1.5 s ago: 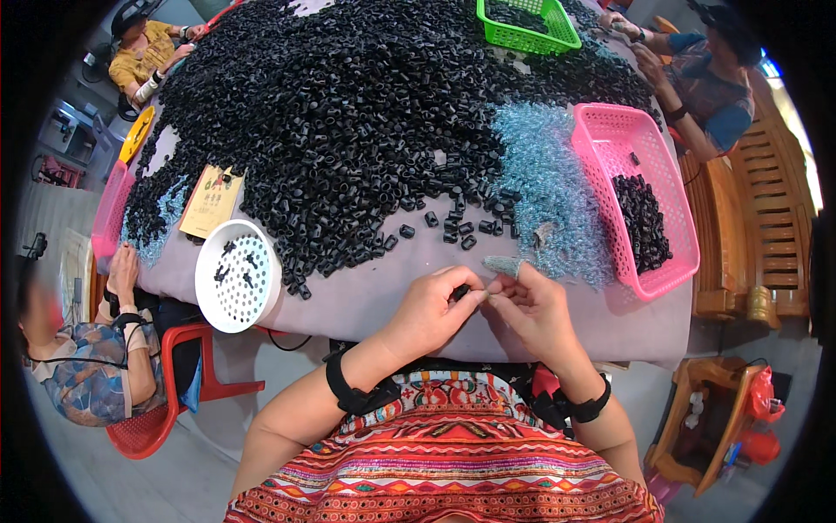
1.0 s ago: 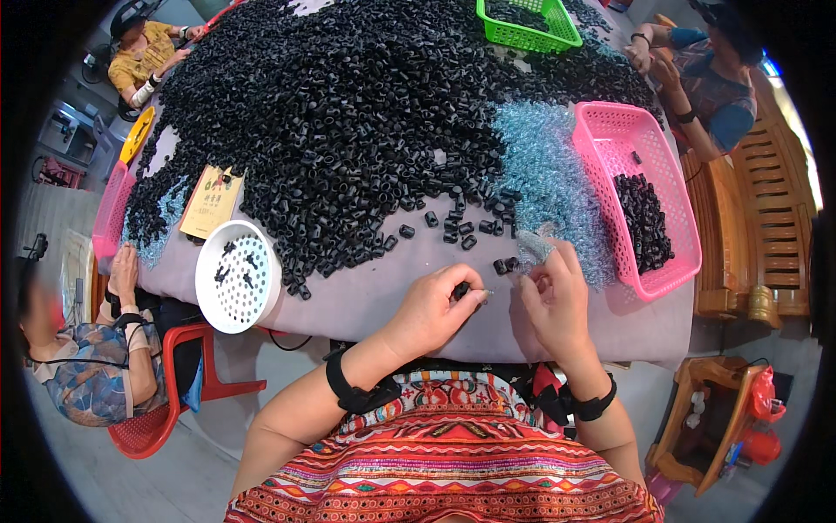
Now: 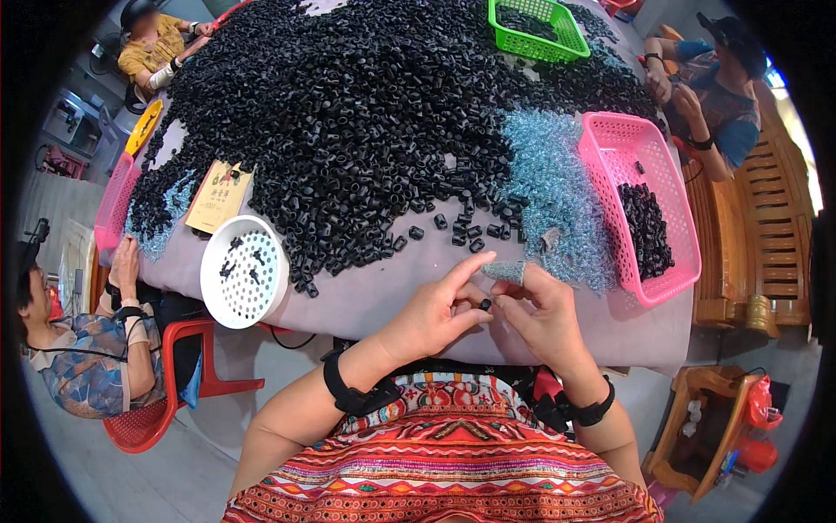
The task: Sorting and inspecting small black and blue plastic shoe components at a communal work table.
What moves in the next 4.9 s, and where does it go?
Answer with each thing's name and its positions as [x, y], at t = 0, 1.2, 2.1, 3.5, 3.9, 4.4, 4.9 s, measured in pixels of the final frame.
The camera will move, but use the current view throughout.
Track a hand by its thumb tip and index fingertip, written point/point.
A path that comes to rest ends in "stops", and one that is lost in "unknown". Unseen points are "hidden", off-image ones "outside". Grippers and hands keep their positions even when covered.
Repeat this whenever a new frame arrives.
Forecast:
small black plastic piece: [485, 305] [469, 293] [440, 264] [434, 263] [434, 264] [443, 254] hidden
left hand: [486, 319]/[490, 255] [473, 302]/[482, 297] [443, 269]/[452, 269] [436, 275]/[445, 266] [437, 271]/[448, 265] [440, 259]/[453, 267] [432, 248]/[435, 245]
right hand: [504, 299]/[496, 271] [480, 298]/[472, 276] [466, 239]/[459, 225] [444, 266]/[439, 255] [445, 273]/[442, 259] [443, 270]/[457, 255] [546, 240]/[560, 215]

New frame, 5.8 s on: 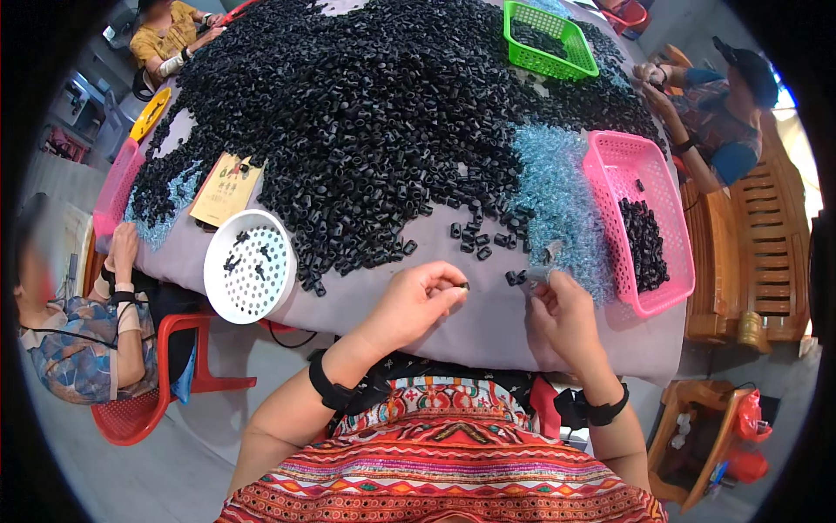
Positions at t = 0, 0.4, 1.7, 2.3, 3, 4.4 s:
small black plastic piece: [464, 285] [483, 303] [464, 301] [458, 288] [419, 267] [431, 278]
left hand: [462, 291]/[466, 284] [484, 309]/[488, 300] [468, 306]/[477, 299] [462, 292]/[467, 288] [422, 274]/[425, 267] [433, 290]/[437, 278]
right hand: [536, 300]/[543, 293] [502, 308]/[495, 283] [480, 305]/[469, 282] [477, 301]/[469, 277] [452, 244]/[443, 217] [464, 274]/[451, 261]

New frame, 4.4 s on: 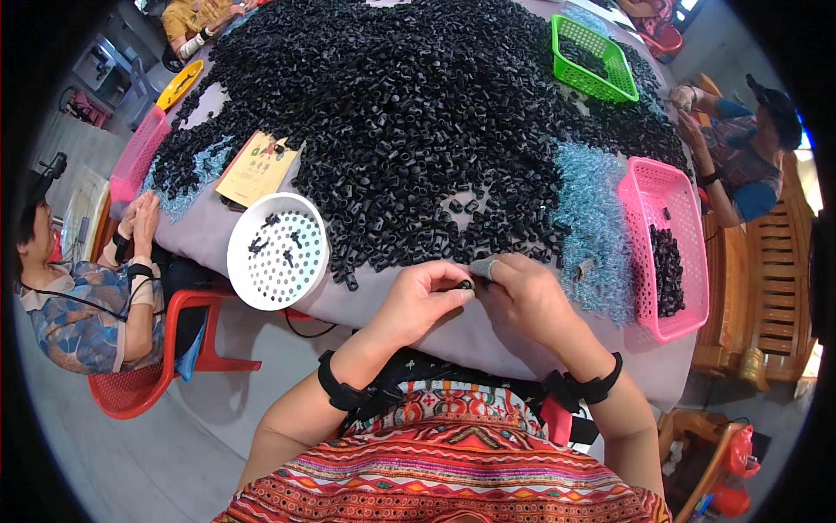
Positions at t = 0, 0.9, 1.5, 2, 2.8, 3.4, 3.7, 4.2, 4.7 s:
small black plastic piece: [465, 284] [453, 281] [450, 273] [449, 276] [476, 286] [486, 280] [491, 277] [505, 301] hidden
left hand: [466, 296]/[471, 284] [457, 290]/[462, 279] [456, 282]/[459, 270] [452, 283]/[457, 272] [478, 294]/[481, 284] [478, 283]/[488, 279] [485, 276]/[495, 277] [501, 302]/[506, 322] [482, 290]/[485, 278]
right hand: [498, 283]/[488, 269] [502, 264]/[493, 250] [528, 259]/[520, 244] [509, 251]/[506, 238] [496, 286]/[497, 273] [495, 286]/[503, 280] [479, 297]/[500, 280] [497, 310]/[517, 300] [668, 275]/[681, 255]

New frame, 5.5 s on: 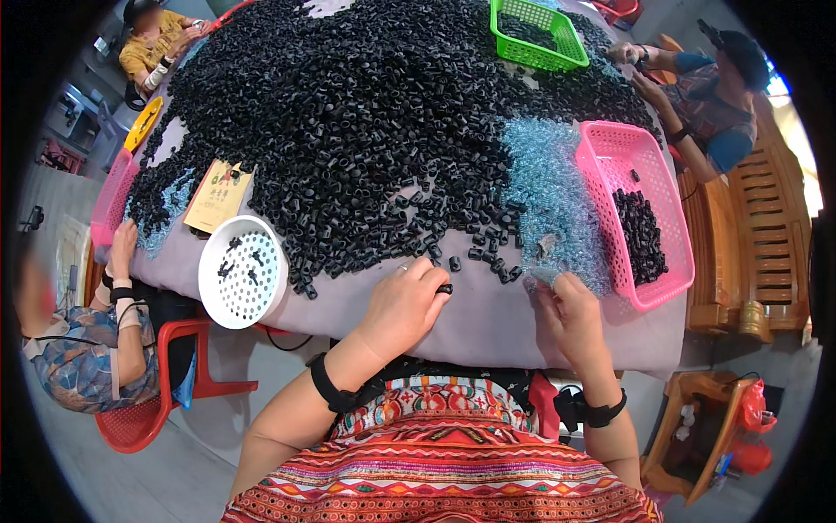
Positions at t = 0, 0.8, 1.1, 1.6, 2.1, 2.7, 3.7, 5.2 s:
small black plastic piece: [445, 289] [459, 293] [466, 295] [470, 307] [471, 331] hidden [448, 301] [445, 301]
left hand: [446, 294]/[444, 283] [458, 300]/[455, 293] [462, 302]/[469, 294] [469, 313]/[475, 303] [468, 336]/[481, 332] [473, 338]/[488, 337] [444, 305]/[452, 302] [442, 307]/[451, 304]
right hand: [545, 296]/[547, 288] [535, 295]/[537, 284] [534, 296]/[541, 288] [487, 312]/[494, 302] [475, 330]/[467, 292] [478, 333]/[473, 319] [485, 236]/[471, 217] [453, 227]/[447, 216]

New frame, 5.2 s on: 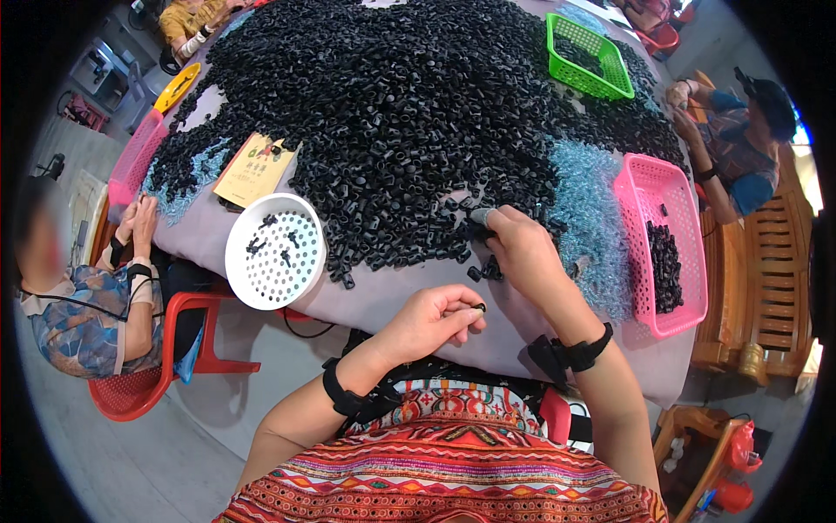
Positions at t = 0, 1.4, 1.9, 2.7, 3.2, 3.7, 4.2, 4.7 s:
small black plastic piece: [479, 307] [487, 288] [487, 290] [494, 275] [507, 305] hidden hidden hidden
small black plastic piece: hidden hidden hidden hidden hidden [470, 273] [469, 281] [504, 303]
left hand: [477, 312]/[484, 310] [485, 293]/[491, 292] [484, 293]/[491, 289] [488, 275]/[500, 276] [502, 303]/[504, 323] [470, 280]/[472, 267] [469, 289]/[468, 276] [503, 308]/[505, 305]
right hand: [495, 236]/[491, 225] [508, 286]/[505, 277] [504, 290]/[490, 268] [480, 295]/[506, 283] [498, 319]/[523, 314] [663, 277]/[676, 260] [558, 302]/[567, 296] [550, 309]/[561, 302]

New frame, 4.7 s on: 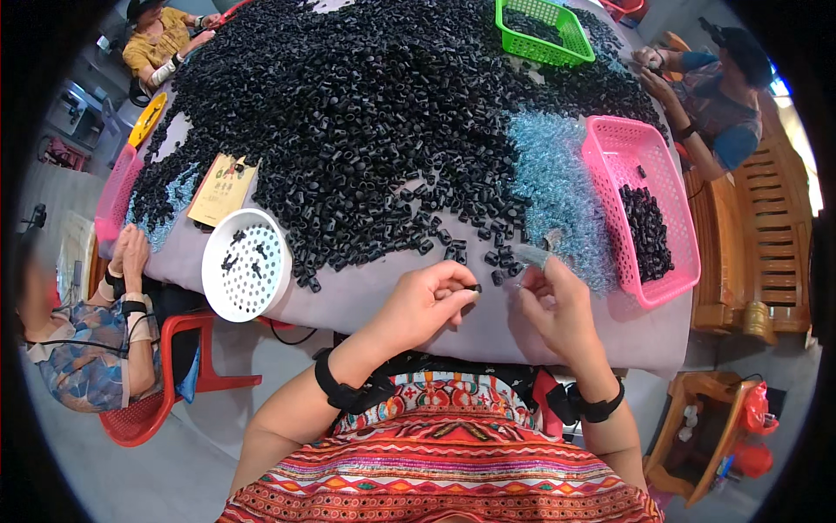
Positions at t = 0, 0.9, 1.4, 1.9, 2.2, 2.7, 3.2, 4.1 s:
small black plastic piece: [473, 288] [462, 282] [466, 293] [466, 297] [456, 287] [435, 264] [440, 269] [450, 268]
tiny blue spring: [513, 284] [478, 292] [473, 292] hidden hidden hidden hidden hidden
left hand: [472, 293]/[475, 290] [460, 286]/[468, 273] [462, 293]/[469, 283] [463, 302]/[476, 289] [456, 288]/[468, 284] [433, 271]/[441, 264] [440, 277]/[448, 267] [447, 274]/[458, 274]
right hand: [523, 289]/[533, 280] [486, 297]/[488, 283] [482, 294]/[487, 281] [479, 294]/[481, 283] [470, 300]/[466, 279] [472, 222]/[461, 209] [468, 239]/[462, 225] [457, 270]/[463, 266]

